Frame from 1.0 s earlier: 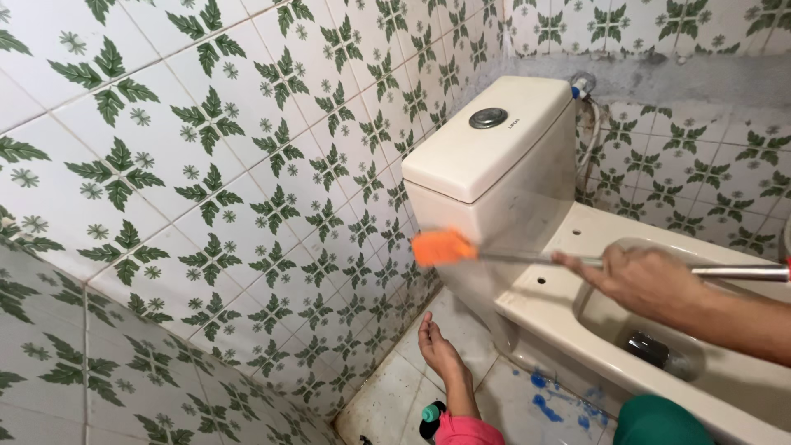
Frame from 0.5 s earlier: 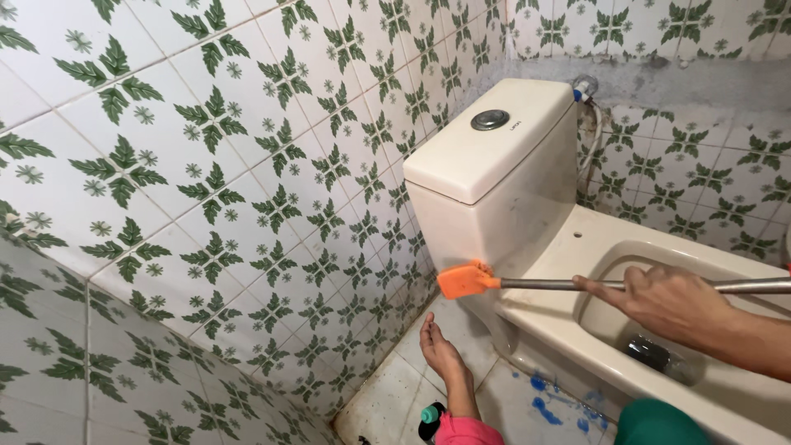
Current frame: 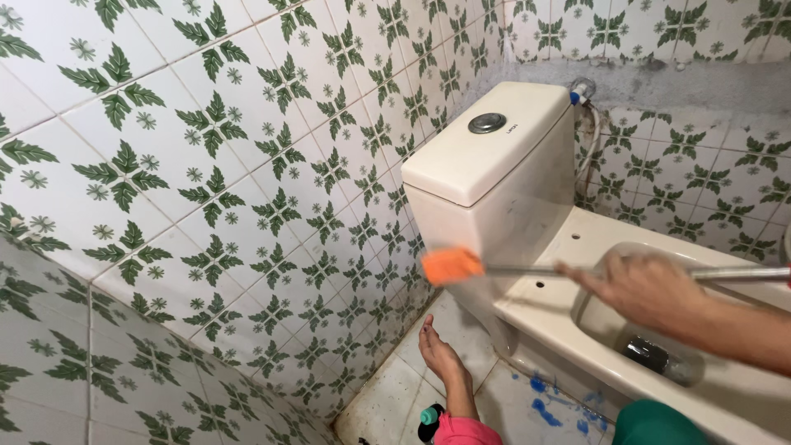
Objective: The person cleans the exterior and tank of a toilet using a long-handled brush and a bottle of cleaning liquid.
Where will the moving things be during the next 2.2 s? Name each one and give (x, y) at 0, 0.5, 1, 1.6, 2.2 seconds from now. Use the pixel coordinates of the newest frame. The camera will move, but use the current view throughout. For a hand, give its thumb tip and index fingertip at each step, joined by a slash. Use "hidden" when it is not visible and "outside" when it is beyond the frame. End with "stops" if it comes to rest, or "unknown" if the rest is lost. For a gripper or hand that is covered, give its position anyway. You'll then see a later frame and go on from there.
long-handled orange brush: (603, 272) (549, 245) (511, 239) (505, 271) (527, 315)
right hand: (614, 273)/(557, 262) (559, 254)/(515, 232) (524, 245)/(488, 225) (519, 285)/(489, 260) (532, 321)/(508, 304)

